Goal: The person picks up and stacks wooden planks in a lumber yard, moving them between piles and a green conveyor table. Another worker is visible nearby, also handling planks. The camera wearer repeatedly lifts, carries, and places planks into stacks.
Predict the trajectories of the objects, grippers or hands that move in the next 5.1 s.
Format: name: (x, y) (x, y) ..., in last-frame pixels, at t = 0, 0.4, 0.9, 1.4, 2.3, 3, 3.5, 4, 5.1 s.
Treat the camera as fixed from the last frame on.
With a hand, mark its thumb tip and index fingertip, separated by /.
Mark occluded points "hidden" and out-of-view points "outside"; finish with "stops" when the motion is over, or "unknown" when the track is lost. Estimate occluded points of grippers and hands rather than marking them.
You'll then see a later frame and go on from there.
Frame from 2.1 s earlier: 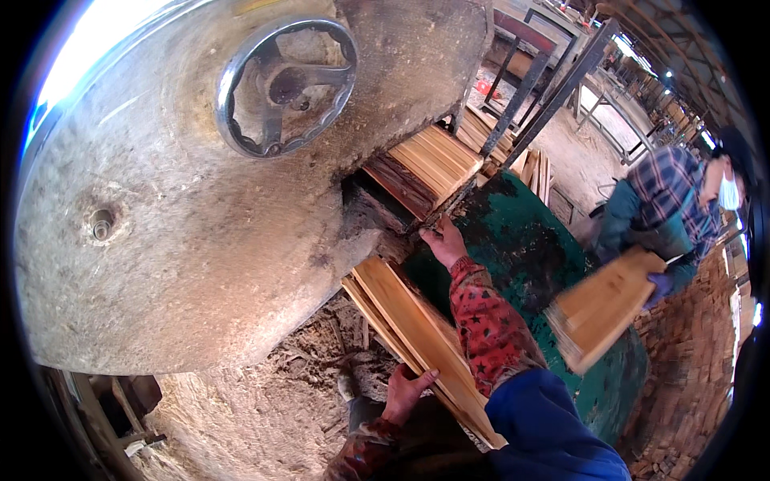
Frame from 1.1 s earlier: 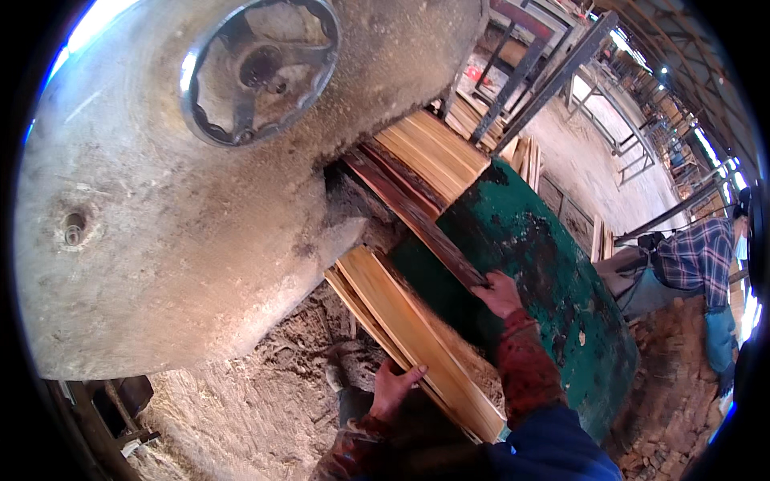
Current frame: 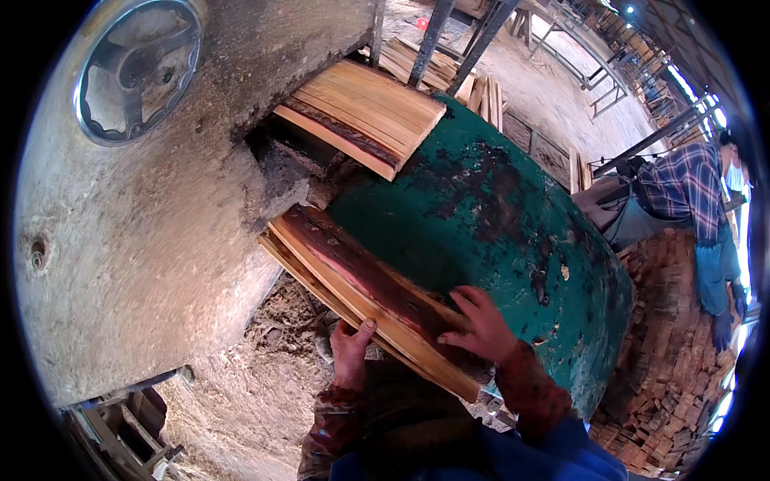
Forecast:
bundle of wooden planks: (361, 310) (364, 317) (349, 328) (338, 350) (487, 388) outside outside outside outside
dark bark-covered slab: (375, 286) (374, 289) (373, 313) (361, 344) (507, 404) outside outside outside outside
left hand: (371, 321)/(366, 313) (368, 322)/(362, 311) (340, 338)/(354, 324) (318, 357)/(341, 353) (435, 416)/(438, 384) outside outside outside outside
right hand: (440, 341)/(453, 297) (418, 327)/(424, 285) (398, 361)/(415, 321) (369, 395)/(391, 375) (443, 475)/(481, 454) outside outside outside outside

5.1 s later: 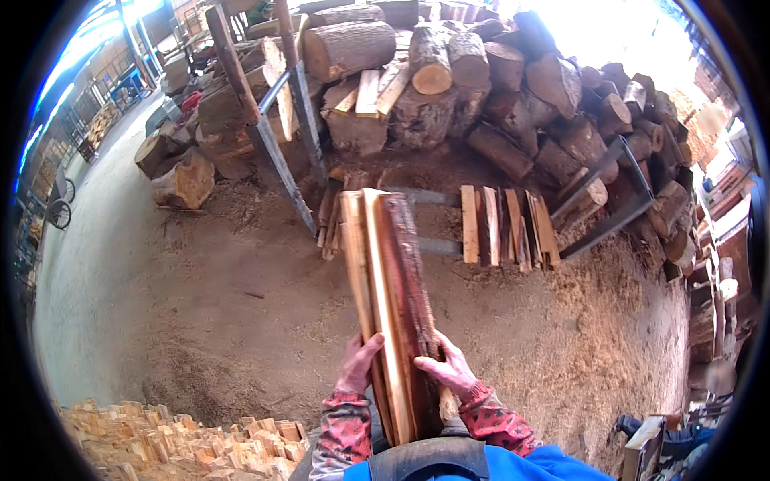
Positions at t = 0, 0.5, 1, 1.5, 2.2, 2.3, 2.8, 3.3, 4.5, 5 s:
bundle of wooden planks: (383, 313) (387, 234) (374, 232) (343, 208) (329, 215) (329, 216) (330, 218) (330, 218) hidden hidden
dark bark-covered slab: (411, 307) (409, 225) (390, 224) (358, 202) (338, 213) (338, 213) (340, 214) (340, 214) hidden hidden
left hand: (381, 335)/(383, 328) (383, 223)/(383, 233) (370, 225)/(373, 238) (338, 202)/(336, 213) (334, 240)/(320, 234) (332, 243)/(318, 236) (339, 291)/(322, 290) (388, 345)/(376, 359) (442, 387)/(456, 385) (457, 440)/(468, 429)
right hand: (417, 360)/(426, 328) (406, 249)/(411, 240) (388, 239)/(395, 240) (349, 212)/(361, 211) (337, 248)/(345, 237) (339, 250)/(346, 239) (372, 261)/(378, 259) (448, 281)/(454, 281) (348, 331)/(350, 328) (372, 380)/(373, 375)

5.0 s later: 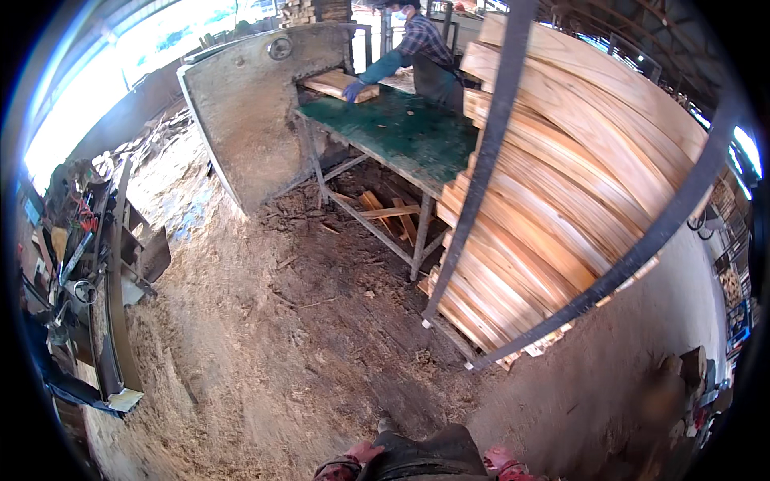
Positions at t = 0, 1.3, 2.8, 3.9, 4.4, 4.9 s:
left hand: (383, 449)/(370, 455) (265, 317)/(266, 324) (278, 154)/(280, 160) (299, 125)/(299, 133) stops
right hand: (484, 452)/(484, 455) (371, 280)/(376, 282) (326, 140)/(328, 144) (311, 129)/(315, 131) (302, 103)/(306, 98) (303, 103)/(304, 100)

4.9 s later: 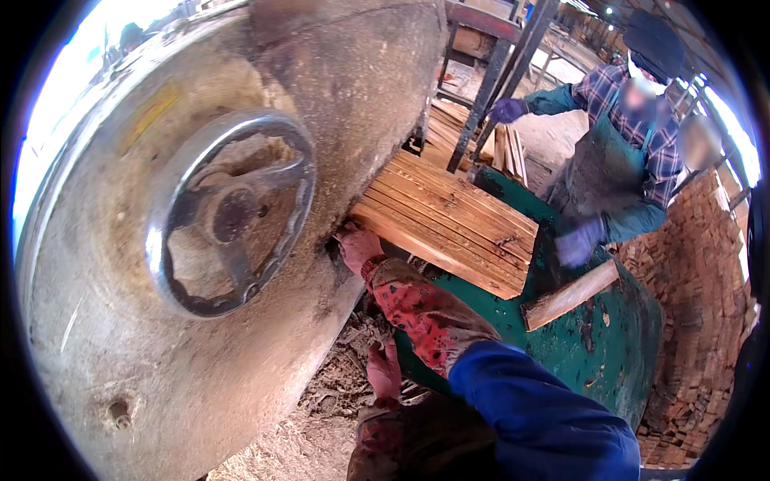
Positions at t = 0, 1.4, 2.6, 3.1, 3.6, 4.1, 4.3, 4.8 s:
left hand: (391, 342)/(380, 343) (421, 356)/(418, 356) (421, 355)/(418, 352) (426, 354)/(423, 351) stops
right hand: (344, 249)/(341, 235) (450, 392)/(451, 365) (449, 390)/(452, 362) (456, 386)/(456, 362) (458, 377)/(457, 358) (458, 357)/(458, 341) (450, 311)/(453, 288) (424, 261)/(429, 246)

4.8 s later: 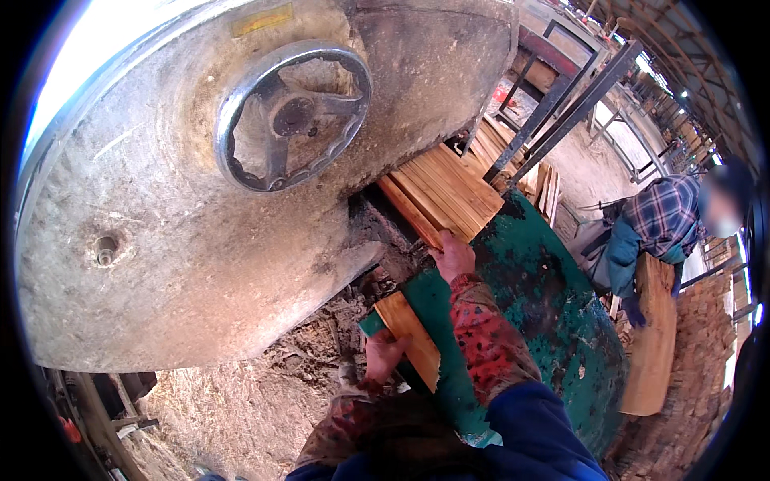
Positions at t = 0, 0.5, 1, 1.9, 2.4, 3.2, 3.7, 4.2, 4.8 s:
short orange wooden plank: (409, 338) (408, 339) (406, 339) (404, 311) (408, 313) (403, 295) (385, 321) (388, 329) (387, 331)
long plank with reddish bark: (410, 213) (442, 271) (452, 300) (448, 341) (442, 336) (435, 331) (421, 356) (429, 363) (432, 365)
left hand: (408, 337)/(407, 334) (406, 338)/(405, 333) (403, 338)/(401, 334) (398, 309)/(396, 309) (394, 314)/(387, 315) (406, 317)/(399, 325) (403, 344)/(401, 341) (395, 342)/(394, 334) (389, 336)/(386, 329)
right hand: (432, 250)/(442, 238) (482, 344)/(488, 339) (488, 372)/(496, 362) (470, 405)/(477, 391) (428, 364)/(444, 335) (410, 337)/(422, 310) (397, 363)/(408, 335) (403, 375)/(412, 354) (399, 373)/(410, 351)

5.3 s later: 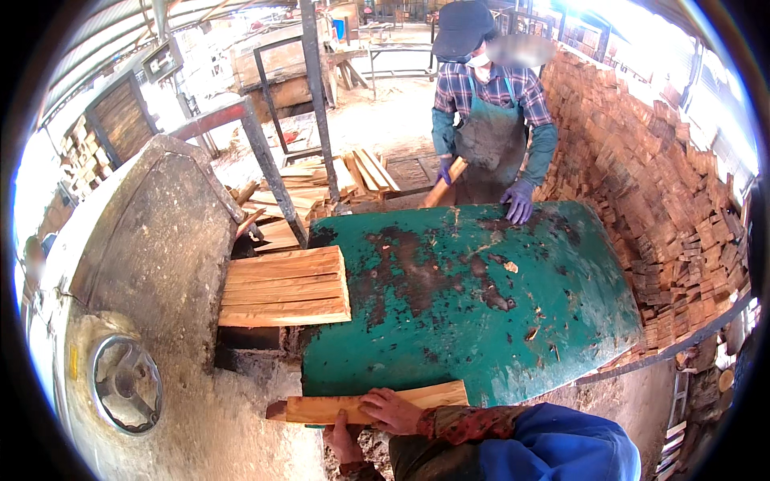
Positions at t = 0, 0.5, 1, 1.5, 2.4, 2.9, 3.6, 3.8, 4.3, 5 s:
small narrow wood offcut: (249, 222) (249, 222) (249, 222) (249, 222) (249, 222) (249, 222) (249, 222) (249, 222) (496, 345) (453, 387)
right hand: (375, 426)/(362, 408) (377, 426)/(363, 407) (382, 425)/(366, 407) (382, 424)/(366, 406) (383, 423)/(367, 406) (382, 424)/(367, 406) (393, 419)/(384, 404) (431, 384)/(426, 369) (488, 369)/(483, 354) (454, 396)/(451, 384)

